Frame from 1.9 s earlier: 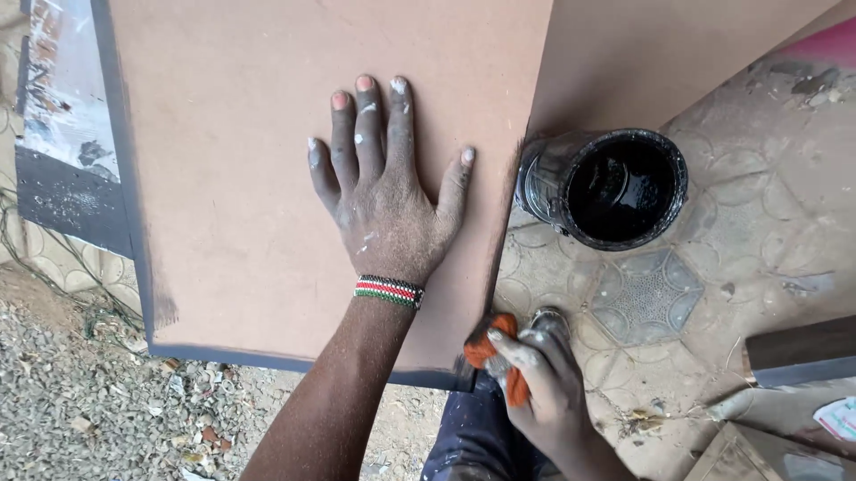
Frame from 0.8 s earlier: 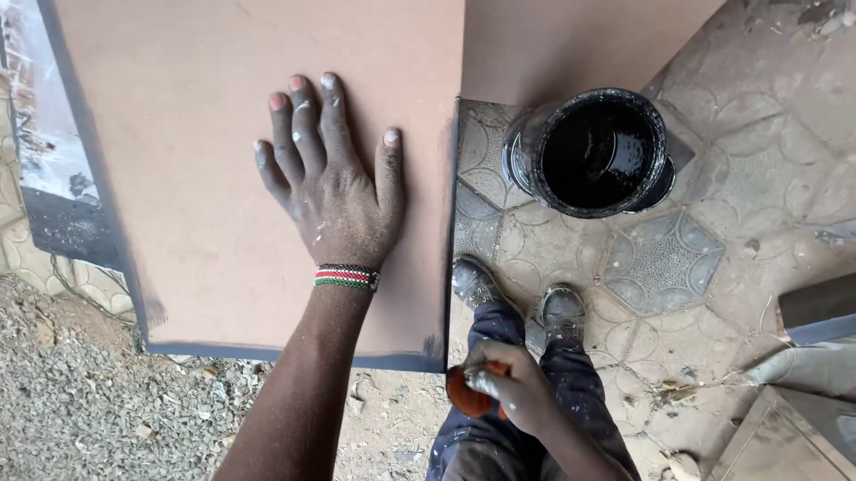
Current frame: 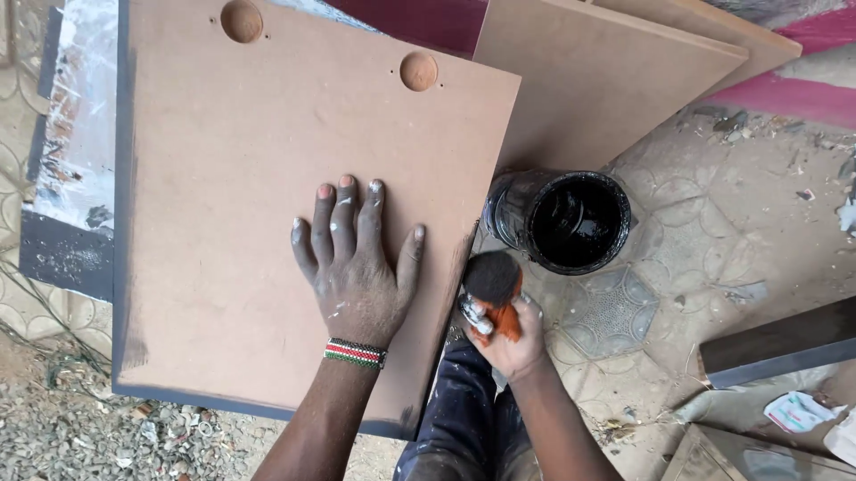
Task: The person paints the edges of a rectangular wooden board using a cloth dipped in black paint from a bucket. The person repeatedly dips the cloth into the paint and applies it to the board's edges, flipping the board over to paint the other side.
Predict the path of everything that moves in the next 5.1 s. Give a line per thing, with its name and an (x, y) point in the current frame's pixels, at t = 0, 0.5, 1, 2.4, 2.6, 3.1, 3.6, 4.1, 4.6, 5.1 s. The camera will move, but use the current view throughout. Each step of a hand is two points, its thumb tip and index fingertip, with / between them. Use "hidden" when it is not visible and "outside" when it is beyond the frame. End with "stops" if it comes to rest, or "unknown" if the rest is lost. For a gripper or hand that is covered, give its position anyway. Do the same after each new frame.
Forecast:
orange cloth pad with black paint: (495, 287) (562, 228) (561, 208) (575, 229) (557, 184) (485, 246) (484, 242) (464, 333) (472, 301) (562, 40)
left hand: (415, 221)/(375, 182) (570, 311)/(554, 321) (547, 304)/(534, 299) (578, 280)/(579, 293) (444, 135)/(406, 108) (390, 84)/(304, 37) (395, 84)/(306, 34) (397, 78)/(311, 30) (397, 81)/(310, 35) (411, 87)/(320, 35)
right hand: (509, 290)/(489, 292) (568, 225)/(570, 212) (566, 209)/(564, 207) (589, 217)/(561, 213) (573, 180)/(562, 161) (498, 236)/(499, 232) (501, 240)/(495, 234) (468, 332)/(475, 330) (477, 292)/(483, 293) (563, 45)/(568, 34)

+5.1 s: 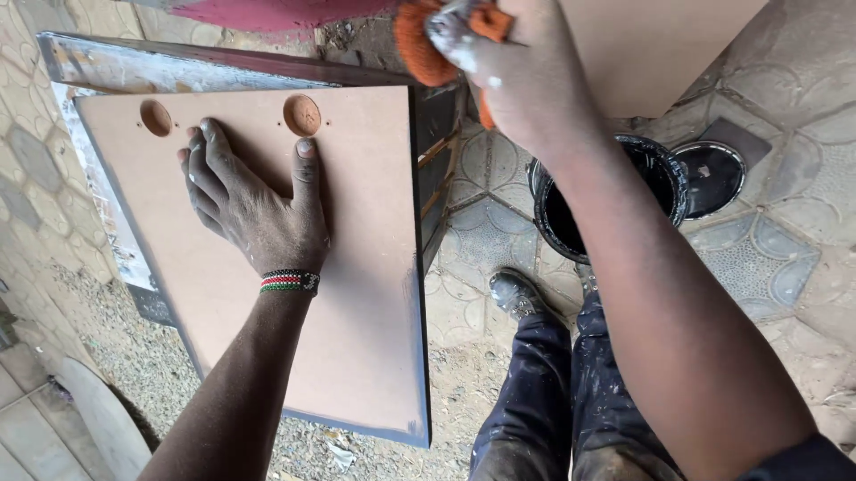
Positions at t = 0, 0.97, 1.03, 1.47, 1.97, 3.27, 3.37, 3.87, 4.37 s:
orange cloth pad with black paint: (439, 40) (470, 53) (457, 99) (451, 386) hidden (427, 147) (432, 274) (430, 96) (481, 175)
left hand: (306, 142)/(207, 123) (321, 152)/(219, 130) (341, 156)/(234, 123) (339, 152)/(241, 127) (339, 162)/(262, 142) (334, 162)/(236, 127) (333, 160)/(232, 126) (336, 165)/(235, 128) (336, 167)/(233, 131)
right hand: (444, 45)/(442, 31) (477, 27)/(465, 44) (477, 71)/(466, 84) (460, 405)/(456, 375) unknown

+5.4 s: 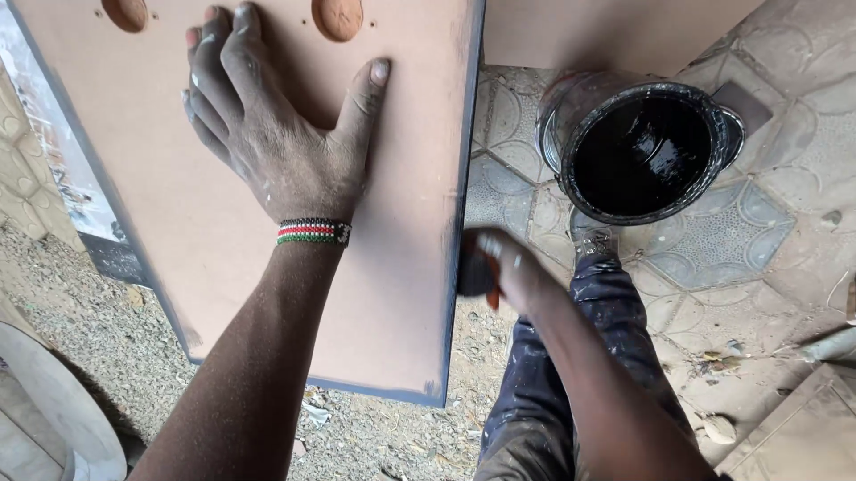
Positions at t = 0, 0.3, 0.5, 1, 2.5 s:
orange cloth pad with black paint: (476, 271) (497, 209) (510, 23) (490, 291) (458, 328)
left hand: (382, 65)/(244, 13) (383, 95)/(260, 20) (410, 111)/(295, 34) (396, 102)/(302, 40) (416, 169)/(322, 94)
right hand: (474, 236)/(455, 248) (524, 193)/(494, 190) outside (500, 257)/(483, 276) (468, 337)/(469, 323)

